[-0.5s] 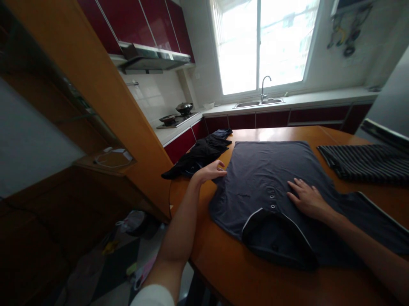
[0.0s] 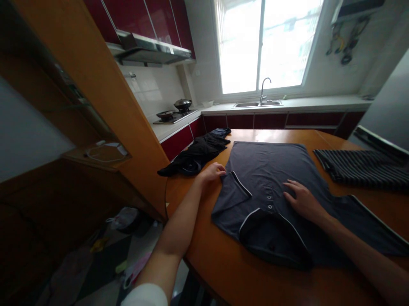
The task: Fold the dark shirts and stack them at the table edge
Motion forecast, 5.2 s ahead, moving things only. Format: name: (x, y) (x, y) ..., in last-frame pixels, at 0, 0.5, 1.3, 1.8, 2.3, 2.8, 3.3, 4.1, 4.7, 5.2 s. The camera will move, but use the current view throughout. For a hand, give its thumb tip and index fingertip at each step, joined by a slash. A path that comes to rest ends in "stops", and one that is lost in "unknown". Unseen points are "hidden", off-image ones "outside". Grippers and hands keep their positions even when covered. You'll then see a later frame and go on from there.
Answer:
left hand: (226, 173)/(226, 173) (227, 176)/(223, 178) (227, 176)/(223, 177) (226, 168)/(228, 170) (231, 173)/(233, 166) (226, 172)/(227, 165) (230, 173)/(230, 166) (231, 174)/(231, 166) (220, 166)/(222, 164) (216, 168)/(222, 170)
right hand: (284, 192)/(281, 185) (249, 199)/(246, 199) (224, 235)/(214, 209) (222, 220)/(210, 212) (231, 213)/(223, 194) (234, 194)/(231, 182) stops

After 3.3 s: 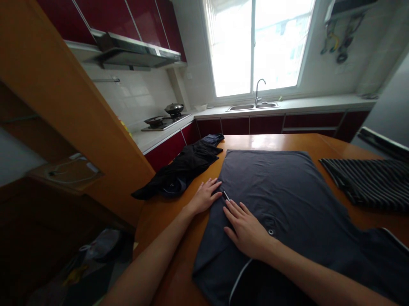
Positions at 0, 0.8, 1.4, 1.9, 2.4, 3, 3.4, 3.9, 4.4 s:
left hand: (222, 193)/(222, 183) (223, 196)/(223, 183) (209, 184)/(213, 180) (204, 188)/(212, 188) (215, 192)/(215, 183) (216, 194)/(217, 183) (217, 196)/(219, 185) (214, 192)/(216, 181) (218, 197)/(217, 183)

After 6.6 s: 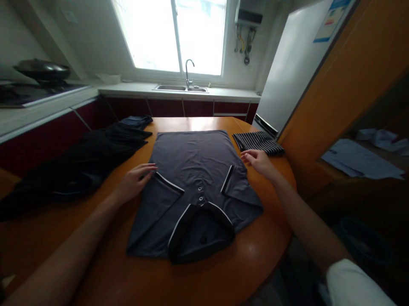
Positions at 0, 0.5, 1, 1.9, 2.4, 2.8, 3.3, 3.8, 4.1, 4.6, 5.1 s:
dark grey polo shirt: (198, 178) (199, 174) (210, 174) (204, 174) (205, 172) (206, 172) (211, 171) (208, 171) (206, 173) (204, 171) (200, 172)
left hand: (156, 172)/(158, 170) (206, 196)/(214, 188) (225, 185)/(230, 187) (232, 174)/(233, 165) (235, 165)/(233, 161) (240, 166)/(241, 167) (264, 223)/(277, 207) (229, 190)/(232, 186) (220, 188)/(223, 184) (226, 172)/(231, 176) (242, 181)/(242, 166)
right hand: (242, 155)/(239, 156) (234, 159)/(233, 163) (232, 160)/(231, 163) (236, 159)/(231, 160) (235, 160)/(231, 161) (236, 167)/(233, 163) (234, 164)/(232, 162) (235, 169)/(232, 162) (235, 168)/(232, 162) (234, 163)/(230, 162) (237, 160)/(231, 161)

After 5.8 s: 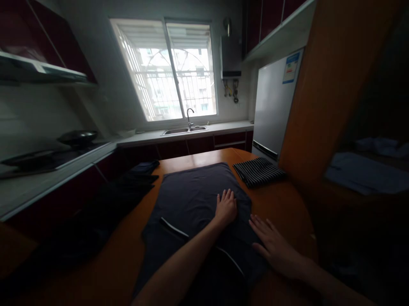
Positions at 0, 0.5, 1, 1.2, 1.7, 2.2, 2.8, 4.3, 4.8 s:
dark grey polo shirt: (199, 224) (199, 224) (199, 224) (199, 224) (199, 224) (199, 224) (202, 213) (204, 213) (204, 216)
left hand: (236, 200)/(235, 192) (227, 190)/(230, 185) (188, 179)/(190, 172) (149, 195)/(152, 190) (157, 211)/(162, 209) (146, 213)/(153, 207) (162, 220)/(164, 217) (179, 245)/(173, 247) (176, 262)/(176, 262)
right hand: (253, 244)/(247, 222) (272, 228)/(262, 217) (236, 183)/(231, 177) (235, 187)/(231, 183) (252, 176)/(247, 176) (242, 185)/(239, 186) (233, 200)/(235, 198) (221, 213)/(216, 212) (224, 205)/(221, 207)

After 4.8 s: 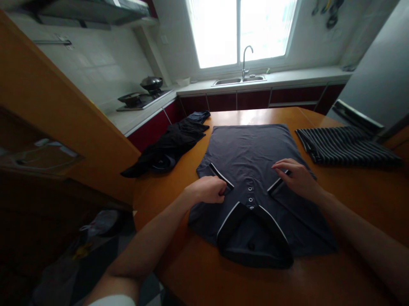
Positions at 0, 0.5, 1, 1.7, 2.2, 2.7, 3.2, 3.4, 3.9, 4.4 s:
left hand: (220, 198)/(220, 198) (225, 197)/(220, 198) (222, 169)/(219, 160) (226, 170)/(222, 160) (205, 154)/(207, 156) (210, 167)/(208, 168) unknown
right hand: (277, 170)/(271, 170) (280, 167)/(276, 167) (315, 151)/(306, 149) (270, 177)/(269, 164) (274, 172)/(273, 161) (286, 163)/(283, 156) (285, 163)/(282, 158) (284, 163)/(281, 158) (284, 164)/(280, 159) (299, 156)/(291, 150)

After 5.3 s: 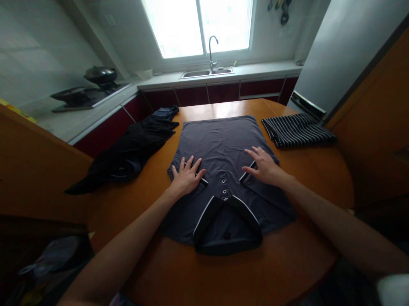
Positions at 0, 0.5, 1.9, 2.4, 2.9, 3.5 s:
right hand: (244, 166)/(245, 151) (238, 181)/(231, 164) (260, 157)/(261, 158) (260, 153)/(261, 151) (241, 166)/(244, 157) (249, 165)/(251, 162)

